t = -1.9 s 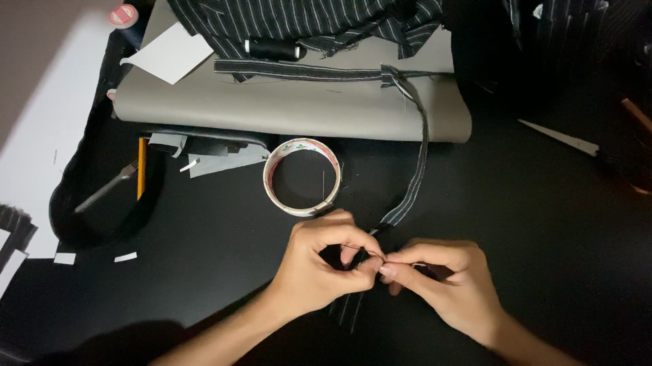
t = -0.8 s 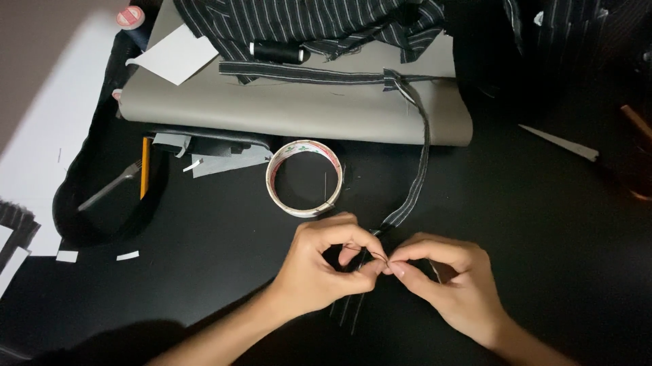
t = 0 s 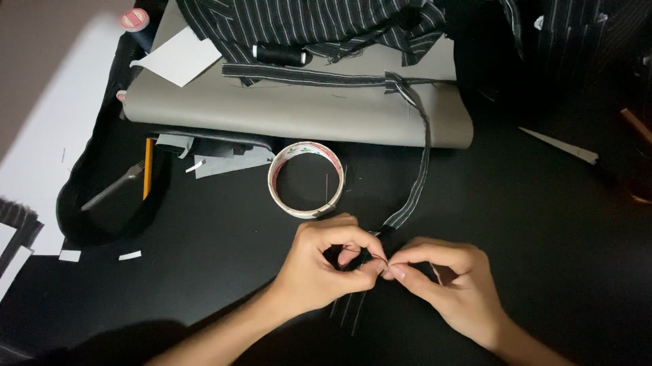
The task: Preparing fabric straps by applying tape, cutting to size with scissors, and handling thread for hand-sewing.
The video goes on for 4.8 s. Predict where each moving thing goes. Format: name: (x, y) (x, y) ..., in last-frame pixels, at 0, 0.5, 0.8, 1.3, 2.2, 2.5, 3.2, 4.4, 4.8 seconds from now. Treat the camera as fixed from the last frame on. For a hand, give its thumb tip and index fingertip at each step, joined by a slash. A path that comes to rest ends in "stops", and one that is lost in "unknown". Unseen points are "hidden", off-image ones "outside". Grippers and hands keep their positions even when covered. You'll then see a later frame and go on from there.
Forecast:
sewing needle with black thread: (387, 262) (388, 263) (390, 264) (388, 266) (388, 264) (391, 263) (401, 261) (427, 250) hidden
left hand: (382, 261)/(381, 261) (384, 264)/(385, 259) (384, 263)/(385, 264) (383, 265)/(382, 268) (376, 259)/(380, 262) (377, 256)/(381, 258) (371, 264)/(373, 266) (380, 249)/(378, 256) (374, 241)/(381, 246)
right hand: (391, 270)/(383, 272) (392, 269)/(384, 273) (393, 269)/(385, 273) (390, 272)/(387, 275) (398, 268)/(391, 270) (399, 267)/(392, 269) (417, 258)/(407, 257) (436, 241)/(440, 254) (449, 246)/(445, 252)

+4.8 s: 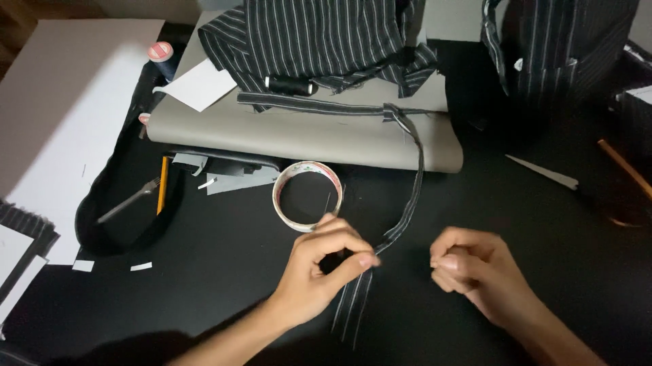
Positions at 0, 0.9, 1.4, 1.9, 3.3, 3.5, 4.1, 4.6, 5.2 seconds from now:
pinstriped fabric strap: (400, 228) (366, 170) (375, 94) (268, 20) (333, 70) (333, 72) (344, 93) (341, 95) (334, 53)
sewing needle with black thread: hidden hidden hidden (420, 122) (464, 234) (510, 195) (466, 203) hidden hidden
left hand: (371, 253)/(377, 259) (367, 210)/(384, 151) (374, 166)/(399, 38) (258, 108)/outside (317, 171)/(349, 23) (322, 180)/(354, 18) (334, 184)/(368, 36) (331, 194)/(367, 37) (290, 213)/outside
right hand: (440, 261)/(436, 267) (621, 196)/(603, 188) (392, 184)/(362, 157) (469, 136)/(434, 162) outside/(388, 218) (465, 228)/(413, 116) (425, 200)/(362, 196) (397, 250)/(388, 245) (585, 94)/(564, 95)

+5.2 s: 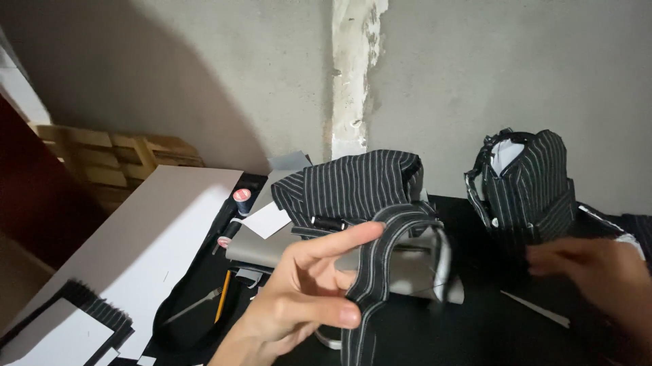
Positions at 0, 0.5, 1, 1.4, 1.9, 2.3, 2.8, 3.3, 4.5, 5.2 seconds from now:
pinstriped fabric strap: (375, 254) (364, 227) (408, 270) (397, 266) (386, 261) (407, 288) (394, 258) (389, 253) (408, 277) (410, 289)
left hand: (357, 321)/(381, 226) (352, 276)/(366, 206) (394, 331)/(412, 244) (392, 322)/(406, 242) (375, 320)/(390, 237) (384, 339)/(417, 253) (397, 300)/(396, 229) (396, 291)/(384, 215) (416, 325)/(406, 233) (409, 306)/(423, 282)
right hand: (539, 254)/(527, 253) (580, 283)/(556, 268) (437, 325)/(417, 292) (491, 310)/(494, 328) (569, 339)/(583, 359) (564, 322)/(572, 334) (540, 275)/(522, 272) (545, 278)/(526, 253) (429, 328)/(414, 328) (438, 309)/(427, 322)

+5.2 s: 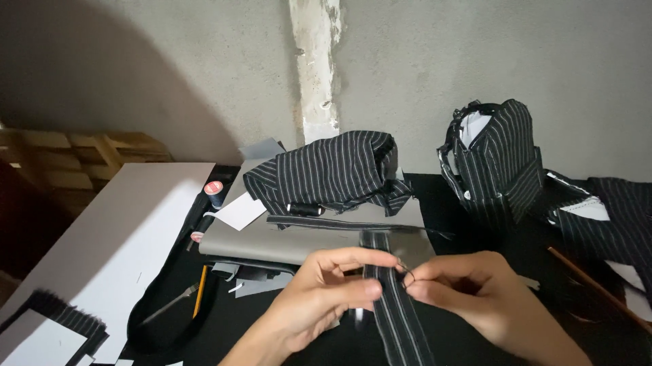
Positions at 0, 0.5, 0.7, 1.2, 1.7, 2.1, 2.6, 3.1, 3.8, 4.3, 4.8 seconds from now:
pinstriped fabric strap: (382, 269) (344, 237) (330, 231) (329, 235) (340, 244) (344, 235) (328, 229) (294, 196) (336, 239) (352, 254) (337, 244)
sewing needle with black thread: (405, 274) (414, 263) hidden hidden hidden hidden hidden hidden hidden (379, 303) hidden
left hand: (381, 286)/(396, 261) (360, 269)/(356, 244) (347, 261)/(346, 234) (343, 262)/(345, 230) (350, 277)/(357, 216) (360, 273)/(363, 230) (345, 251)/(350, 212) (308, 231)/(316, 197) (352, 270)/(360, 236) (360, 305)/(378, 245) (341, 297)/(358, 232)
right hand: (412, 286)/(402, 300) (434, 269)/(421, 266) (472, 244)/(461, 235) (493, 243)/(490, 207) (514, 233)/(528, 224) (486, 239)/(550, 286) (524, 209)/(561, 276) (465, 240)/(471, 218) (458, 250)/(490, 268) (382, 317)/(383, 317) (502, 315)/(507, 320)

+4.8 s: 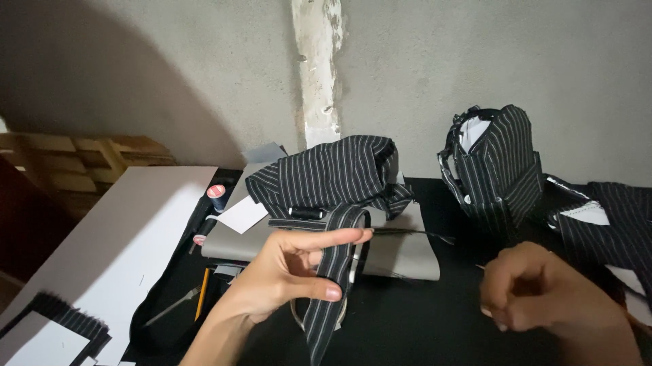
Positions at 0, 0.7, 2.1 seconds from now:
pinstriped fabric strap: (340, 244) (342, 251) (363, 252)
left hand: (344, 295)/(361, 233) (340, 293)/(358, 239) (362, 285)/(369, 251)
right hand: (501, 313)/(506, 319) (491, 314)/(497, 345) (452, 320)/(439, 301)

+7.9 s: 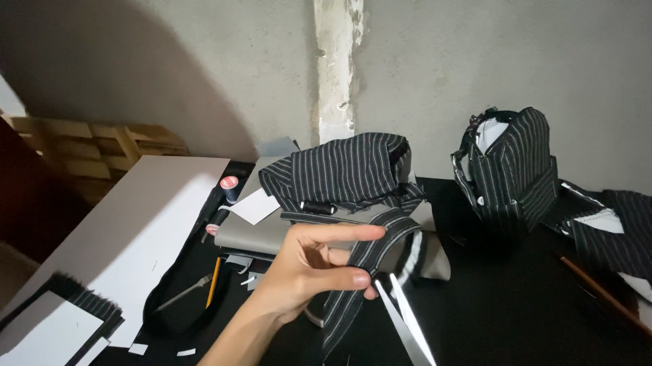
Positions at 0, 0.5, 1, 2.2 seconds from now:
pinstriped fabric strap: (372, 249) (370, 252) (386, 272) (435, 287)
scissors with amber handles: hidden hidden (461, 271) (523, 245)
left hand: (369, 282)/(382, 232) (368, 283)/(380, 236) (384, 291)/(402, 254) (417, 326)/(412, 333)

